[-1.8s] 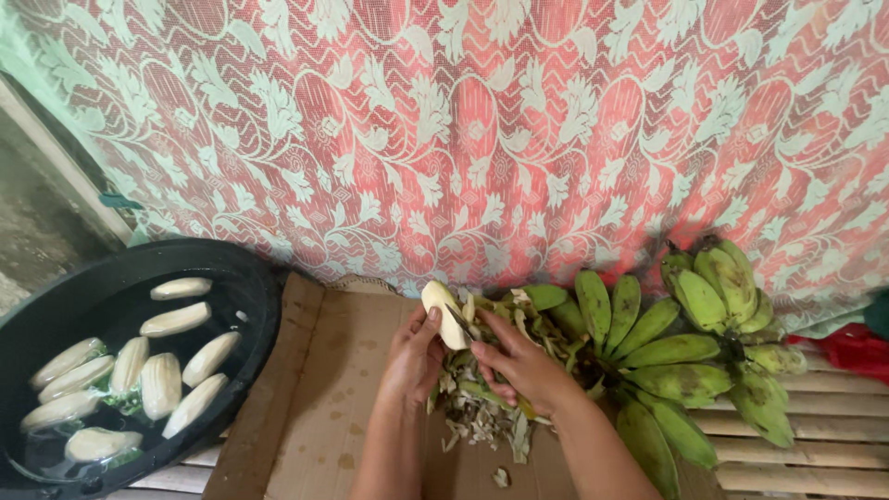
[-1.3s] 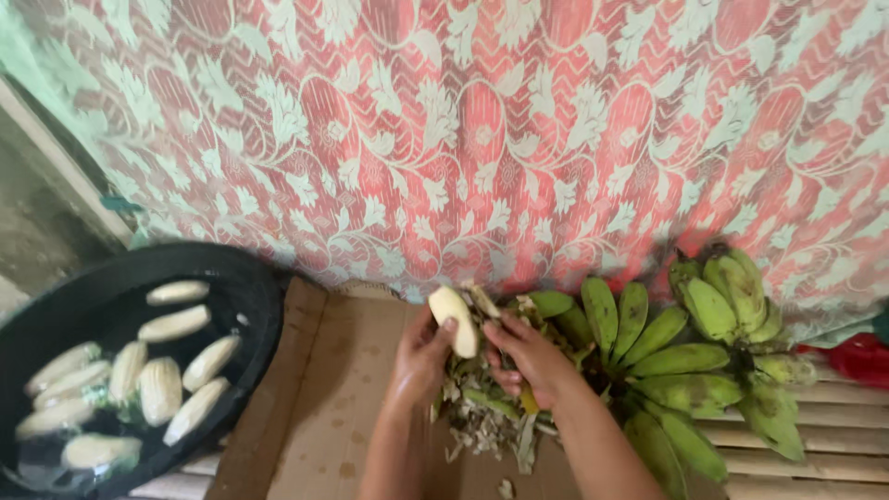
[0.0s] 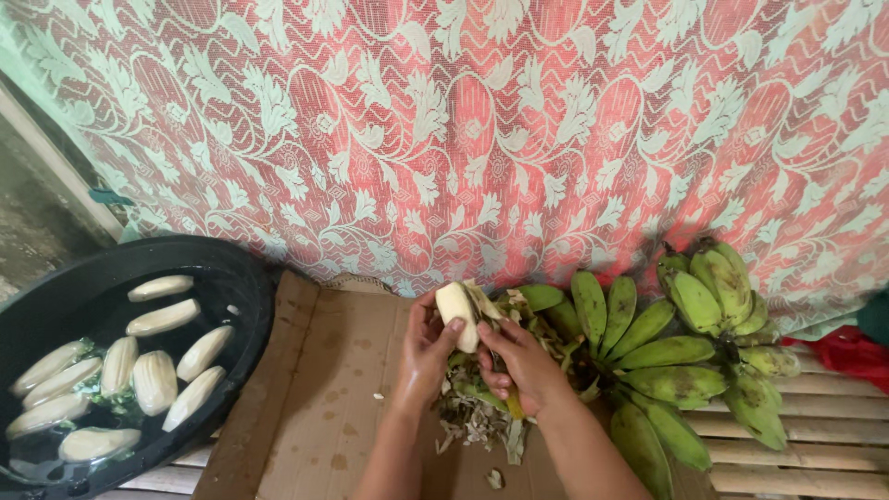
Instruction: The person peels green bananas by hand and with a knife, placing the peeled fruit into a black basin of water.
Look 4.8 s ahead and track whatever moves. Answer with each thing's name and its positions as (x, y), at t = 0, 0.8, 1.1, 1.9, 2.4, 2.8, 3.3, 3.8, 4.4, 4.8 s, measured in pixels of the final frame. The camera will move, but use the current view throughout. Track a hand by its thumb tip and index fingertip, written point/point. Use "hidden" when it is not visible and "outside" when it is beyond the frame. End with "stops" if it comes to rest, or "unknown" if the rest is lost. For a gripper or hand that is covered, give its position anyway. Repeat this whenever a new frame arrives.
partly peeled banana: (457, 315) (460, 322) (464, 325) (461, 328) (463, 320) (430, 307) (435, 306) (444, 310) (432, 309) (429, 308)
yellow-handled knife: (493, 353) (512, 359) (508, 358) (505, 356) (506, 353) (473, 360) (475, 357) (491, 358) (521, 355) (467, 356)
left hand: (458, 321)/(444, 290) (460, 325)/(450, 291) (465, 334)/(458, 298) (457, 336)/(454, 302) (460, 330)/(457, 298) (425, 308)/(426, 294) (434, 309)/(431, 297) (440, 310)/(437, 291) (422, 308)/(433, 287) (410, 306)/(432, 294)
right hand: (481, 328)/(478, 336) (496, 331)/(492, 294) (491, 331)/(485, 301) (497, 325)/(482, 307) (500, 316)/(491, 324) (460, 353)/(467, 310) (459, 347)/(465, 317) (473, 341)/(470, 319) (509, 314)/(498, 307) (444, 363)/(456, 302)

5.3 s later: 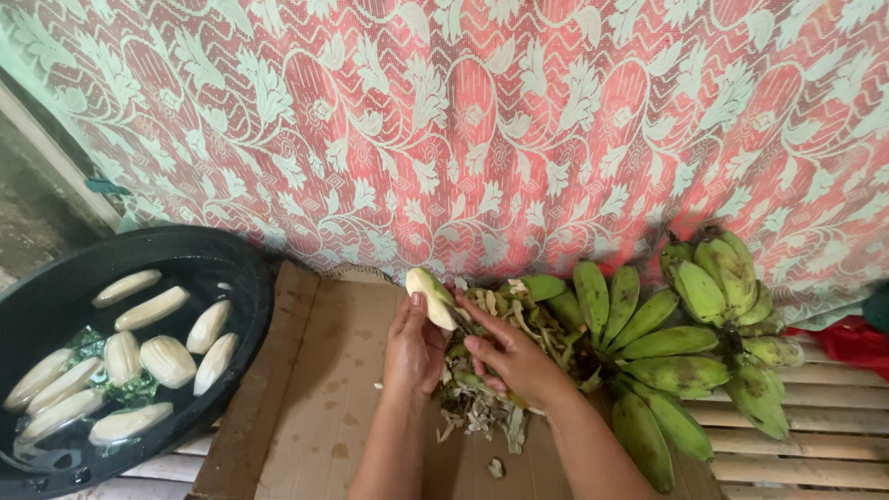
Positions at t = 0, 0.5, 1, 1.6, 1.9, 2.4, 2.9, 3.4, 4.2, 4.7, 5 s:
partly peeled banana: (431, 299) (435, 296) (436, 301) (448, 298) (451, 301) (439, 302) (430, 293) (432, 295) (437, 293) (448, 298) (451, 295)
yellow-handled knife: (479, 340) (483, 350) (477, 351) (495, 352) (498, 353) (507, 344) (474, 340) (475, 339) (481, 340) (498, 348) (493, 341)
left hand: (415, 295)/(432, 279) (424, 297)/(428, 274) (425, 298)/(440, 282) (439, 303)/(435, 274) (443, 306)/(439, 276) (416, 297)/(434, 276) (419, 296)/(427, 276) (421, 297)/(426, 276) (428, 298)/(430, 273) (438, 300)/(438, 274) (443, 302)/(440, 276)
right hand: (466, 342)/(460, 300) (466, 334)/(460, 298) (465, 357)/(459, 304) (480, 325)/(468, 296) (484, 326)/(473, 295) (499, 314)/(482, 293) (456, 346)/(468, 287) (456, 342)/(460, 293) (467, 348)/(466, 297) (483, 325)/(470, 299) (478, 327)/(479, 290)

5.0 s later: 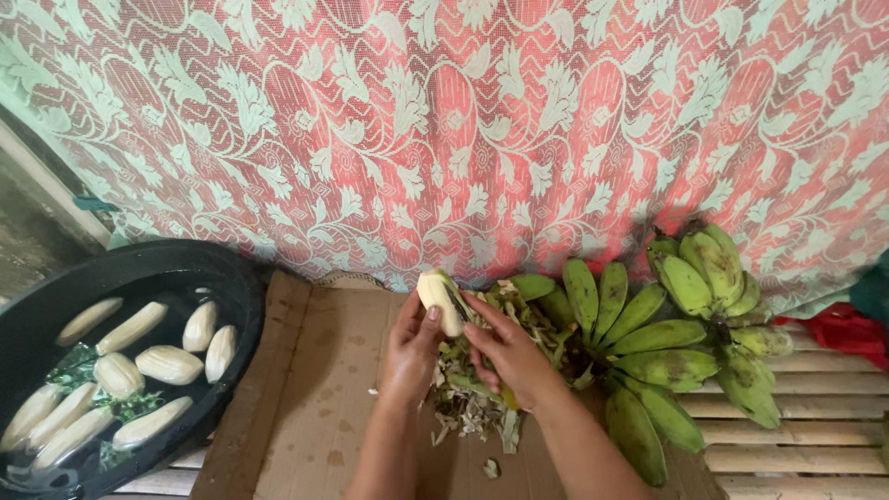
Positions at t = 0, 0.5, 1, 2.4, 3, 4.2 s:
partly peeled banana: (440, 303) (451, 320) (444, 319) (426, 306) (422, 308) (445, 321)
yellow-handled knife: (482, 347) (485, 332) (516, 342) (471, 348) (464, 345) (472, 353)
left hand: (432, 309)/(429, 284) (440, 318)/(445, 292) (436, 320)/(441, 292) (409, 307)/(417, 281) (408, 308)/(420, 286) (435, 314)/(445, 286)
right hand: (466, 333)/(468, 297) (472, 334)/(485, 284) (500, 312)/(501, 288) (458, 342)/(454, 305) (446, 362)/(440, 309) (464, 372)/(471, 299)

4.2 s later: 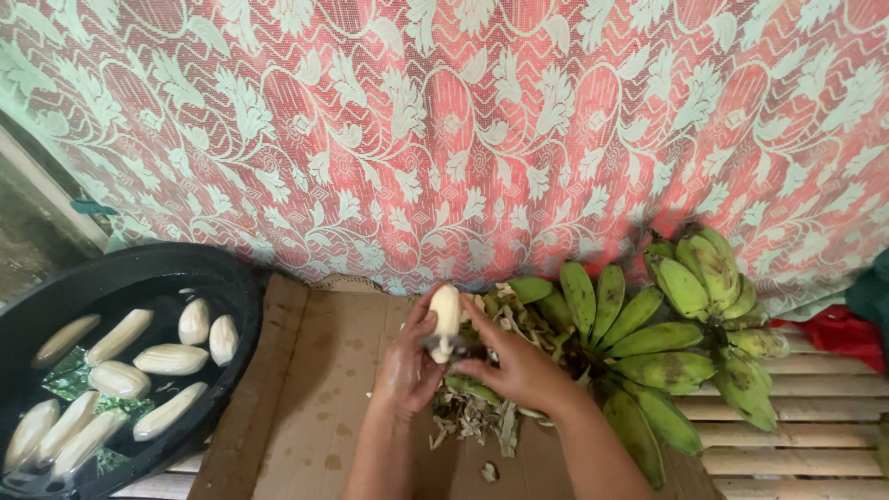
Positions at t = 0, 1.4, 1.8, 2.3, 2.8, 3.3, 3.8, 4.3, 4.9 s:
partly peeled banana: (443, 322) (443, 334) (431, 321) (451, 339) (449, 334) (446, 334) (438, 333) stops
yellow-handled knife: (471, 354) (508, 341) (454, 358) (499, 325) (500, 320) (494, 324) (483, 341) (482, 340) (467, 354)
left hand: (433, 315)/(443, 287) (431, 317)/(450, 308) (416, 307)/(444, 308) (438, 316)/(462, 313) (430, 312)/(455, 308) (427, 311)/(450, 308) (421, 311)/(447, 311) (421, 311)/(446, 309) (417, 313)/(439, 305)
right hand: (463, 373)/(469, 299) (496, 321)/(487, 300) (445, 375)/(451, 303) (468, 340)/(488, 284) (475, 330)/(500, 278) (471, 336)/(496, 279) (468, 344)/(490, 283) (465, 348)/(487, 281) (455, 360)/(474, 289)

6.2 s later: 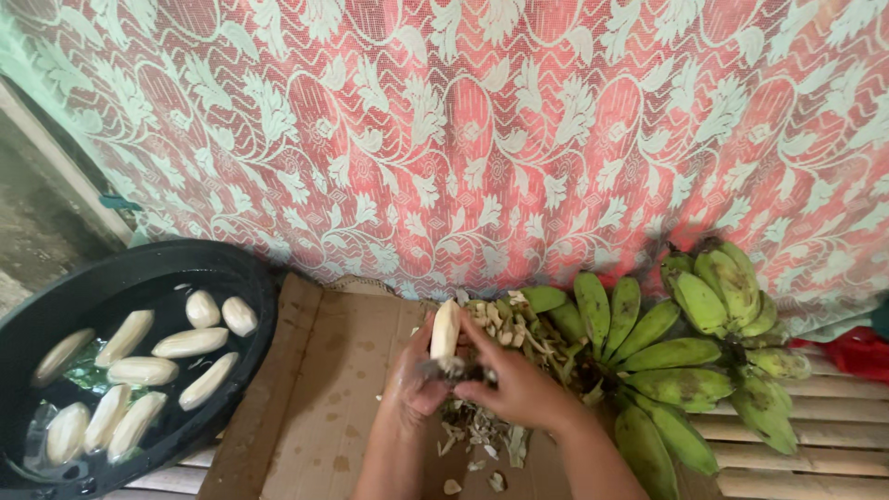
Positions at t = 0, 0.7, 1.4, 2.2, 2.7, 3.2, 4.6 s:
yellow-handled knife: (471, 371) (482, 359) (491, 358) (500, 339) (473, 371) (506, 335) (467, 380)
right hand: (462, 380)/(476, 304) (472, 375)/(475, 310) (471, 365)/(484, 297) (477, 348)/(505, 283) (458, 380)/(470, 309) (487, 338)/(512, 285) (457, 391)/(463, 317)

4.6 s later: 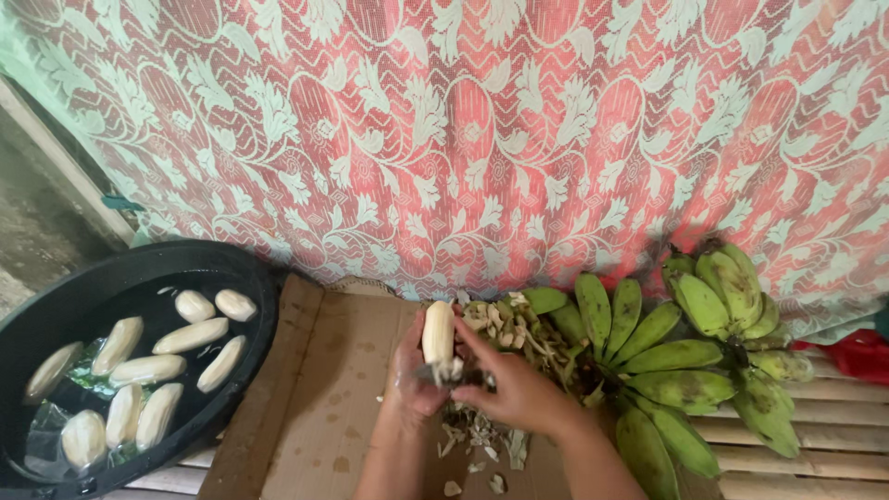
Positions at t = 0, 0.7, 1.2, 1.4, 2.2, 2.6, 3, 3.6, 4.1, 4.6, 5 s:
partly peeled banana: (439, 337) (437, 334) (444, 337) (447, 339) (427, 328) (435, 318) (444, 322) (446, 325) (429, 332) (447, 340) (451, 347)
yellow-handled knife: (469, 376) (478, 369) (487, 347) (510, 331) (470, 347) (453, 347) (478, 337) (490, 345) (458, 377) (474, 363) (489, 342)
left hand: (421, 311)/(457, 310) (416, 309)/(449, 306) (424, 311)/(460, 309) (429, 309)/(457, 312) (401, 309)/(431, 305) (415, 317)/(435, 311) (429, 316)/(443, 316) (422, 316)/(438, 311) (404, 306)/(433, 302) (431, 312)/(457, 311) (440, 317)/(462, 310)
right hand: (459, 387)/(465, 313) (467, 375)/(480, 304) (465, 376)/(477, 305) (490, 337)/(511, 282) (458, 362)/(463, 312) (443, 362)/(463, 305) (464, 347)/(474, 314) (478, 337)/(478, 311) (445, 395)/(450, 317) (460, 383)/(472, 306) (467, 366)/(487, 295)

